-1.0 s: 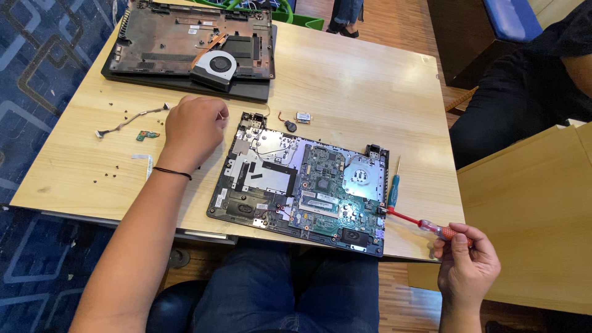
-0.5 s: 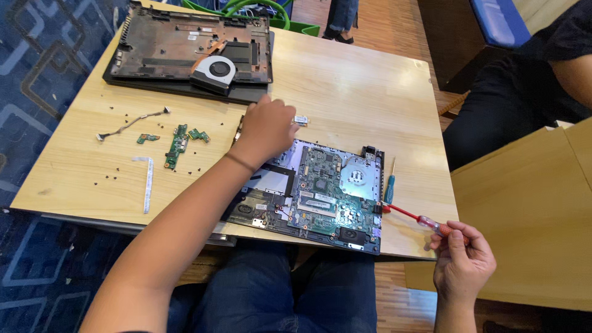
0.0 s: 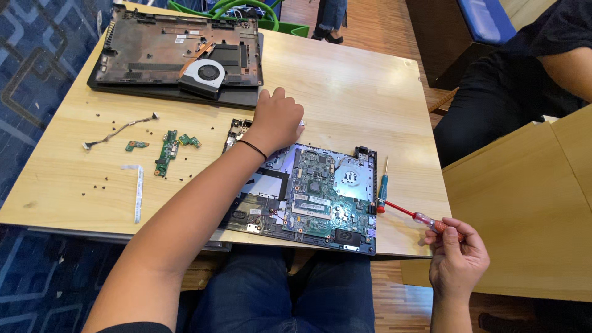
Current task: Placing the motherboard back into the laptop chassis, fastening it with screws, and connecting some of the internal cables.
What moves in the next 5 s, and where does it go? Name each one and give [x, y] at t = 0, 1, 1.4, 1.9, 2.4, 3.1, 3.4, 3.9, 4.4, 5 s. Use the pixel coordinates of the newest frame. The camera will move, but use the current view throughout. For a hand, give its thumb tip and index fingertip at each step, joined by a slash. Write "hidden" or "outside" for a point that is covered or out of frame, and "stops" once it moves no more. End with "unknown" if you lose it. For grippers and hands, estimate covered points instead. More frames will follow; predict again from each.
red-handled screwdriver: [423, 219] [401, 133] [384, 125] [383, 120] [379, 123] [373, 125] stops
small wireless card with white label: [301, 123] [288, 143] [286, 153] [288, 157] [291, 159] [287, 159] stops
left hand: [301, 126]/[292, 120] [287, 148]/[294, 138] [282, 164]/[283, 151] [287, 168]/[284, 155] [291, 168]/[292, 156] [286, 169]/[287, 156] [286, 170]/[286, 154] [286, 168]/[282, 153] [287, 170]/[285, 155] [288, 169]/[286, 155]
right hand: [450, 227]/[447, 221] [408, 148]/[413, 143] [392, 141]/[396, 133] [391, 127]/[392, 124] [387, 138]/[379, 122] [378, 143]/[377, 138] [375, 173]/[376, 162] stops

